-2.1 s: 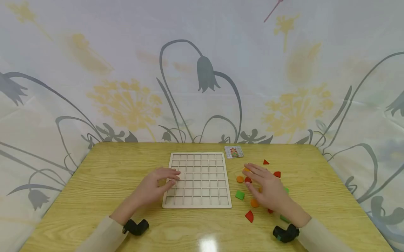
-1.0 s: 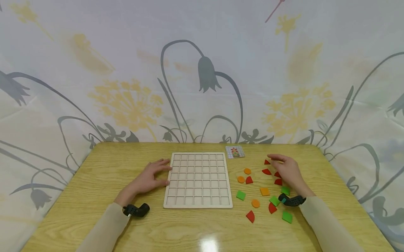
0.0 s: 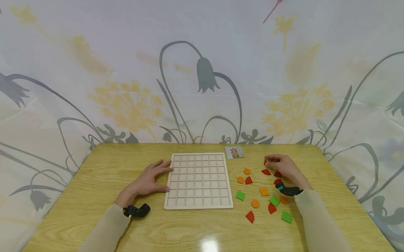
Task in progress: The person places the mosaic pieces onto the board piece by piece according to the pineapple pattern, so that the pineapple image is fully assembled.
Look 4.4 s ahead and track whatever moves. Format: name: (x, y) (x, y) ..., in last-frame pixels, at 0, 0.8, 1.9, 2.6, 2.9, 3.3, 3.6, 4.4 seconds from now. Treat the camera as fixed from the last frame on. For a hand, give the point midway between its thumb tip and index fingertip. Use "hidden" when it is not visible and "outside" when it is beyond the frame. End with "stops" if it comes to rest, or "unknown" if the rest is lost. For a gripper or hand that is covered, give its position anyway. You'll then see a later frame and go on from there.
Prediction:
red triangle mosaic piece: (265, 162) (265, 160) (210, 158) (198, 162) stops
right hand: (266, 160) (266, 157) (212, 158) (200, 163) (200, 164) (200, 165) (203, 160) (243, 163)

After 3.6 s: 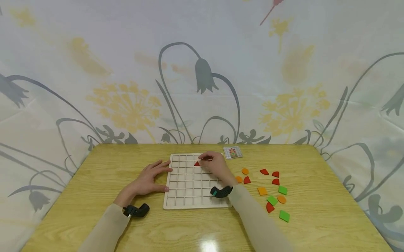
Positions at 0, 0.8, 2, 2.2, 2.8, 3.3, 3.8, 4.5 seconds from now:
orange square mosaic piece: (263, 191) (263, 191) (262, 192) (262, 192) (263, 189) (251, 182) (223, 175) (199, 170)
right hand: (201, 160) (242, 163) (262, 190) (261, 191) (260, 190) (250, 182) (224, 176) (201, 170)

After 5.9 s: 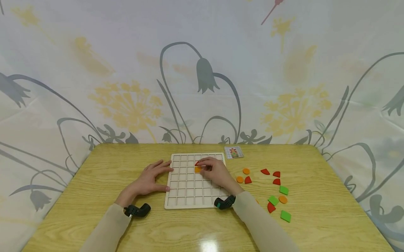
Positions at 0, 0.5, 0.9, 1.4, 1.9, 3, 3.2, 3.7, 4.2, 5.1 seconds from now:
red quarter-circle mosaic piece: (265, 172) (265, 172) (265, 172) (265, 172) (264, 172) (257, 167) (247, 169) (225, 167) (211, 165) (207, 168)
right hand: (200, 168) (201, 166) (218, 161) (256, 165) (265, 172) (257, 169) (247, 170) (224, 167) (212, 165) (208, 167)

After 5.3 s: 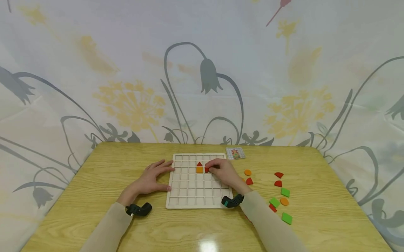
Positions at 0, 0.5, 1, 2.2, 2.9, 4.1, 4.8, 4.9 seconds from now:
red quarter-circle mosaic piece: (279, 175) (279, 175) (279, 175) (278, 174) (277, 174) (250, 166) (205, 161) (202, 161)
right hand: (208, 168) (208, 169) (210, 164) (280, 173) (279, 174) (250, 164) (205, 161) (202, 160)

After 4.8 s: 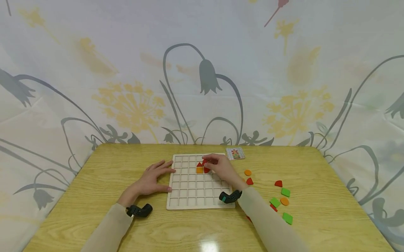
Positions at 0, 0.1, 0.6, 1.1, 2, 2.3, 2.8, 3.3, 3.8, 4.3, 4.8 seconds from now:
red quarter-circle mosaic piece: (205, 162) (202, 162) (196, 166) (193, 164) (192, 169) (192, 170) (192, 171) (192, 170) (192, 170) (191, 166) (193, 166)
right hand: (205, 161) (202, 161) (198, 165) (194, 164) (193, 167) (194, 168) (193, 169) (202, 160) (193, 170) (191, 165) (193, 164)

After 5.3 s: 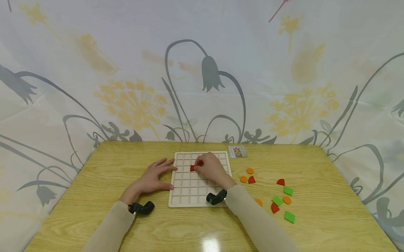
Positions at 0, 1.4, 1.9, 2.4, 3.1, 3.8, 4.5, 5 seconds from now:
right hand: (196, 167) (194, 168) (197, 167) (194, 169) (224, 155) (278, 173) (269, 175) (250, 169)

